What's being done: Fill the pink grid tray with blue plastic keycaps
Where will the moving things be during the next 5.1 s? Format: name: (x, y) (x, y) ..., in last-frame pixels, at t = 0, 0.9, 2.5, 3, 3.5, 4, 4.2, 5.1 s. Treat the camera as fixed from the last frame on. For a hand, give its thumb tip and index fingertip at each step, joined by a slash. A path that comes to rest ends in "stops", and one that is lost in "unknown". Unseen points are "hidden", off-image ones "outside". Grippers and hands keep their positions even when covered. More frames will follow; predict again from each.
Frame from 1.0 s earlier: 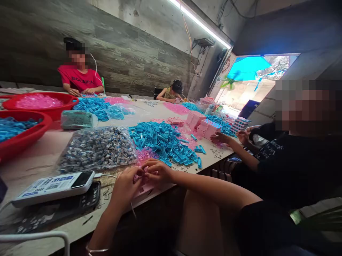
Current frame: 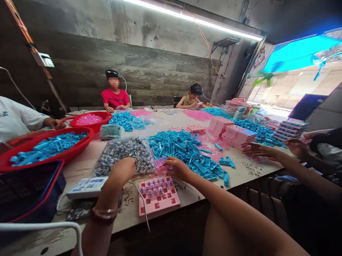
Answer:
pink grid tray: (158, 196) (158, 196) (158, 196) (158, 196) (158, 196) (163, 198) (164, 198) (167, 197)
left hand: (133, 166)/(137, 167) (133, 157)/(134, 156) unknown
right hand: (168, 170)/(163, 167) (179, 187)/(173, 186) (178, 189)/(172, 189) stops

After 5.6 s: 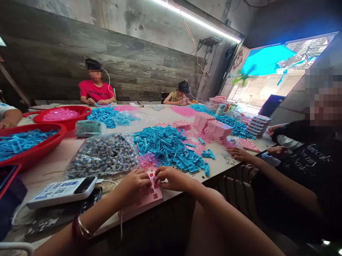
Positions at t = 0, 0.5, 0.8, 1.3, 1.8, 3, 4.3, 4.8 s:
pink grid tray: (148, 194) (147, 195) (147, 195) (143, 197) (142, 197) stops
left hand: (149, 187)/(151, 189) (150, 186)/(149, 189) (150, 187)/(150, 190) (148, 191)/(155, 175) (148, 193)/(156, 176) (150, 187)/(149, 186) (149, 187)/(147, 190) (147, 187)/(144, 189)
right hand: (161, 185)/(155, 187) (161, 184)/(155, 187) (161, 185)/(155, 187) (153, 185)/(146, 180) (150, 187)/(147, 186) (150, 187)/(147, 187) stops

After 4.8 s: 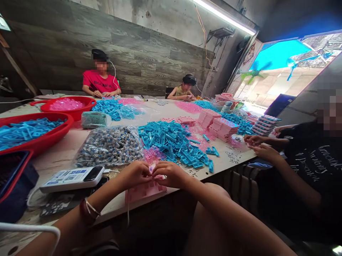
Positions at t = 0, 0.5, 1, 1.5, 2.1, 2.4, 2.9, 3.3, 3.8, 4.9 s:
pink grid tray: (146, 189) (145, 190) (145, 190) (145, 190) (145, 190) (145, 189) (145, 188) (145, 189) (151, 182) (147, 168)
left hand: (153, 179)/(149, 181) (153, 178)/(152, 178) (156, 178)/(151, 184) (155, 180)/(152, 183) (155, 177)/(151, 183) (154, 178)/(151, 183) (154, 179)/(148, 185) (151, 180)/(151, 181) (149, 177)/(153, 165) (147, 162)/(150, 156)
right hand: (155, 180)/(153, 181) (155, 180)/(154, 180) (155, 180)/(157, 181) (155, 182)/(157, 183) (155, 182)/(157, 181) (154, 182)/(157, 182) (154, 182)/(157, 183) (158, 180)/(155, 183) (156, 171)/(157, 159) (148, 172)/(150, 163)

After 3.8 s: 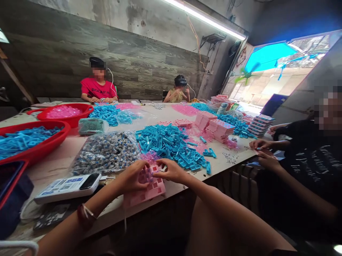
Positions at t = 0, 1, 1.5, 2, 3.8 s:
pink grid tray: (148, 187) (144, 173) (144, 173) (145, 176) (139, 191)
left hand: (146, 182)/(149, 170) (143, 166)/(146, 160) (144, 170)/(146, 165) unknown
right hand: (152, 176)/(154, 163) (144, 178)/(146, 168) (146, 176)/(148, 171) (145, 174)/(148, 162) (154, 165)/(151, 161)

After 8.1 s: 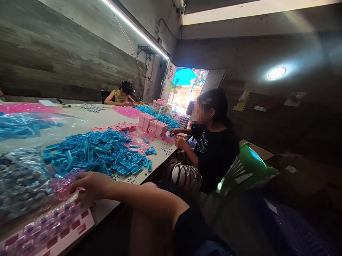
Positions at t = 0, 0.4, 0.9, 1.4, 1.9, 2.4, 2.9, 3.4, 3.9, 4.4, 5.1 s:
right hand: (73, 199)/(70, 194) (73, 200)/(72, 194) (74, 200)/(71, 194) (85, 181)/(79, 179) (96, 201)/(87, 199) (101, 208)/(91, 209) (104, 203)/(94, 204) (103, 203)/(95, 203) (102, 204)/(93, 203) (101, 204)/(93, 203) (96, 210)/(91, 208)

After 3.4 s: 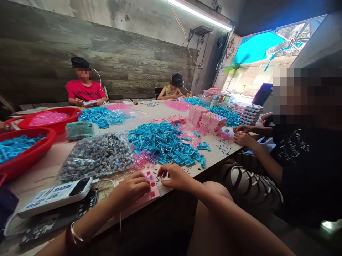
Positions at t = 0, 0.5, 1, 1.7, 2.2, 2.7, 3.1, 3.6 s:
pink grid tray: (148, 191) (148, 191) (148, 191) (148, 191) (141, 192) (141, 193) (139, 193) (139, 189)
left hand: (149, 188)/(150, 192) (150, 187)/(149, 190) (151, 186)/(150, 189) (148, 189)/(150, 186) (151, 192)/(149, 183) (152, 192)/(149, 184) (149, 189)/(146, 187) (148, 186)/(145, 189)
right hand: (164, 181)/(159, 178) (164, 181)/(158, 178) (163, 181)/(158, 178) (160, 184)/(157, 181) (154, 189)/(150, 186) (154, 188)/(150, 189) (150, 192)/(149, 193) (150, 191)/(149, 192)

